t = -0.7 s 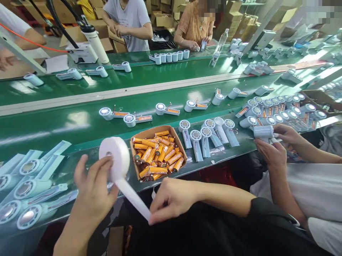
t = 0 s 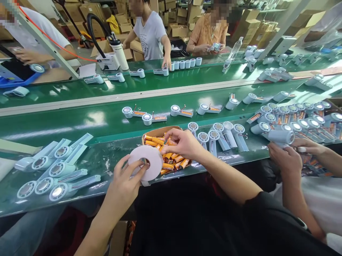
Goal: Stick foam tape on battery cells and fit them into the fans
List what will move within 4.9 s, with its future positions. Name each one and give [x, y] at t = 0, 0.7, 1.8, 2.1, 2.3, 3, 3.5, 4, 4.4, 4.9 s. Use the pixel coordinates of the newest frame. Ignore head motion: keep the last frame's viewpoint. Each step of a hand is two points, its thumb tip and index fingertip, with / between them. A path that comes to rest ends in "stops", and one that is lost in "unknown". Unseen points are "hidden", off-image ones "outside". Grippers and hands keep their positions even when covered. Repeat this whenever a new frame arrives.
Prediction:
white foam tape roll: [145, 163] [177, 170] [160, 157] [160, 157] [160, 157] [160, 157] [123, 145] [86, 163] [124, 156] [139, 154]
light blue fan housing: hidden hidden [130, 122] [129, 122] [130, 122] [137, 115] stops
orange battery cell: [170, 142] [205, 110] [125, 114] [129, 114] [132, 114] [145, 114] stops
orange battery cell: hidden hidden hidden hidden hidden hidden hidden hidden [153, 135] [147, 144]
left hand: [134, 174]/[149, 165] [166, 177]/[174, 167] [126, 125]/[128, 127] [131, 119]/[130, 120] [131, 118]/[131, 119] [151, 132]/[151, 125] [128, 162]/[127, 147] [104, 172]/[95, 159] [123, 169]/[131, 156] [129, 166]/[145, 160]
right hand: [155, 151]/[164, 142] [198, 116]/[199, 115] [130, 119]/[124, 116] [137, 124]/[129, 122] [135, 128]/[132, 124] [172, 128]/[175, 132] [156, 211]/[159, 215] [145, 173]/[149, 172] [154, 139]/[154, 137] [156, 155]/[152, 148]

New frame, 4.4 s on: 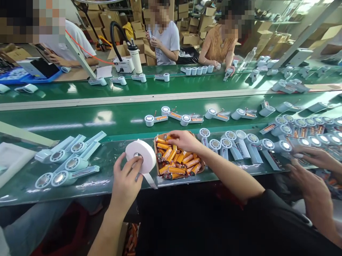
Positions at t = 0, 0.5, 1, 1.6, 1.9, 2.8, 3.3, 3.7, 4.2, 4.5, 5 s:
white foam tape roll: [141, 156] [155, 155] [174, 159] [173, 160] [173, 160] [173, 160] [173, 158] [158, 150] [153, 149] [156, 155] [163, 161]
light blue fan housing: [85, 144] [85, 144] [85, 144] [101, 135] [146, 120] [147, 117] [160, 115] stops
orange battery cell: [170, 138] [171, 146] [215, 106] [219, 130] [152, 102] [147, 115] [167, 117] stops
orange battery cell: hidden hidden hidden hidden hidden hidden hidden hidden [170, 139] [187, 135] [189, 138]
left hand: [137, 168]/[146, 157] [144, 166]/[159, 161] [171, 177]/[176, 159] [108, 132]/[104, 135] [144, 123]/[144, 123] [149, 116]/[151, 114] [161, 167]/[173, 160] [150, 162]/[160, 153] [147, 162]/[155, 154] [149, 165]/[159, 158] [150, 169]/[166, 164]
right hand: [167, 142]/[166, 139] [172, 157]/[167, 150] [209, 113]/[210, 113] [223, 134]/[227, 126] [152, 112]/[152, 104] [152, 122]/[154, 123] [206, 162]/[211, 176] [173, 198]/[170, 196] [175, 141]/[172, 140] [190, 133]/[180, 130] [180, 143]/[183, 137]

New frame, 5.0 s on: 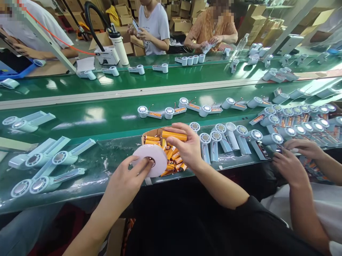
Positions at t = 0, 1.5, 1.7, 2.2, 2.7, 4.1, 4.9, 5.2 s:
white foam tape roll: [150, 160] [152, 141] [152, 141] [152, 141] [152, 141] [146, 135] [128, 149] [134, 160]
light blue fan housing: [68, 156] [82, 149] [120, 123] [128, 121] [127, 123] [142, 118] stops
orange battery cell: [174, 135] [176, 110] [147, 98] [130, 113] hidden [150, 118] stops
left hand: [137, 169]/[153, 163] [83, 152]/[88, 152] [114, 133]/[119, 134] [127, 127]/[129, 127] [127, 117]/[128, 120] [142, 146]/[152, 138] [131, 165]/[128, 149] [129, 170]/[137, 162]
right hand: [164, 141]/[169, 134] [182, 118]/[192, 105] [154, 109]/[156, 97] [133, 119]/[128, 114] [131, 129]/[131, 125] [172, 159]/[170, 153] [152, 159]/[147, 152] [157, 151]/[159, 144]

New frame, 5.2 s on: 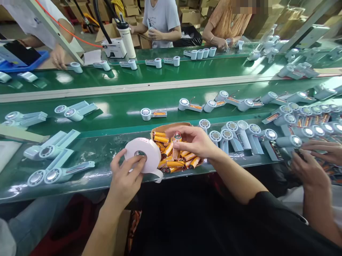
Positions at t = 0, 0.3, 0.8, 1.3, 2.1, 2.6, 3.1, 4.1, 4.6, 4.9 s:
white foam tape roll: [142, 155] [143, 152] [152, 143] [173, 147] [169, 148] [169, 148] [169, 148] [169, 148] [143, 137] [145, 151]
light blue fan housing: [63, 173] [63, 173] [63, 173] [63, 173] [76, 169] [120, 118] [145, 111] [151, 98] [160, 102] [160, 102]
orange battery cell: [177, 142] [167, 148] [183, 135] [195, 142] [207, 149] [181, 109] [144, 97] [157, 101] [167, 104] [167, 104]
left hand: [137, 166]/[147, 157] [133, 163]/[149, 155] [154, 158]/[163, 147] [178, 149]/[182, 142] [70, 173]/[81, 172] [119, 130]/[122, 128] [139, 114]/[141, 115] [156, 108]/[160, 110] [147, 154]/[151, 137] [131, 163]/[151, 155]
right hand: [169, 147]/[170, 140] [162, 156]/[166, 155] [175, 140]/[173, 133] [181, 150]/[174, 148] [218, 145]/[221, 151] [197, 121]/[193, 114] [145, 109]/[142, 102] [159, 108]/[159, 108] [176, 201]/[179, 204] [167, 172]/[170, 164]

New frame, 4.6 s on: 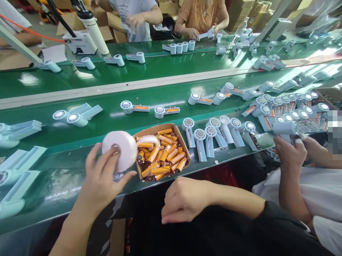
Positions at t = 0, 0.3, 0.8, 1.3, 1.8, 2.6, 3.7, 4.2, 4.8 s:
white foam tape roll: [119, 150] [122, 166] [99, 168] [125, 163] [138, 154] [162, 151] [162, 151] [160, 149] [118, 163]
light blue fan housing: [82, 117] [82, 117] [82, 117] [82, 117] [82, 117] [109, 115] [113, 111] [123, 116] [123, 116]
orange battery cell: hidden hidden hidden [161, 143] [158, 150] [127, 94] [114, 109] [133, 114] [133, 114]
left hand: [129, 166]/[128, 149] [110, 180]/[129, 171] [107, 180]/[104, 170] [120, 176]/[131, 164] [130, 169]/[143, 161] [108, 122]/[112, 122] [114, 106]/[114, 107] [159, 159]/[163, 151] [124, 176]/[124, 166]
right hand: [162, 216]/[167, 215] [151, 184]/[155, 174] [162, 210]/[155, 217] [162, 145]/[158, 142] [152, 153]/[153, 152] [134, 97]/[134, 90] [120, 115]/[121, 116] [170, 168]/[177, 163] [155, 185]/[150, 168]

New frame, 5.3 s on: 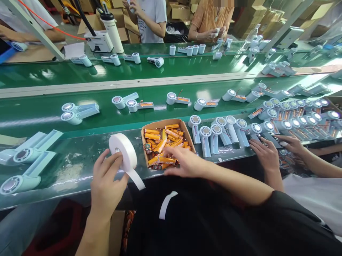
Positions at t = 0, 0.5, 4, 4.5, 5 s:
white foam tape roll: [123, 151] [139, 152] [157, 146] [135, 136] [111, 146]
left hand: [123, 166]/[127, 154] [131, 166]/[143, 154] [157, 156]/[164, 148] [146, 153]/[143, 147] [130, 160]/[123, 149]
right hand: [162, 178]/[157, 163] [163, 148]/[157, 140] unknown

